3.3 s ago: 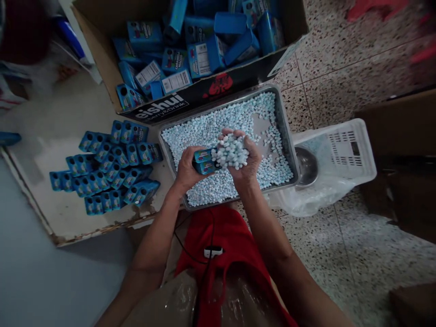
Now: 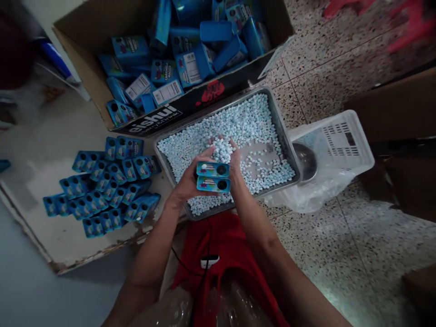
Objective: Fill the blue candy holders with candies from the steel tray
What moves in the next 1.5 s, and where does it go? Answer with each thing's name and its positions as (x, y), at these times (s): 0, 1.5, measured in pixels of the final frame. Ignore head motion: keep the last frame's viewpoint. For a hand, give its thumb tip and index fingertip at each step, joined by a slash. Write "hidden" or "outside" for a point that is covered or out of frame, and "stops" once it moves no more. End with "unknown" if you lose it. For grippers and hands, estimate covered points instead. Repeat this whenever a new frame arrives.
pair of blue candy holders: (213, 176) (194, 169)
left hand: (218, 198)/(213, 164) (206, 181)/(192, 160)

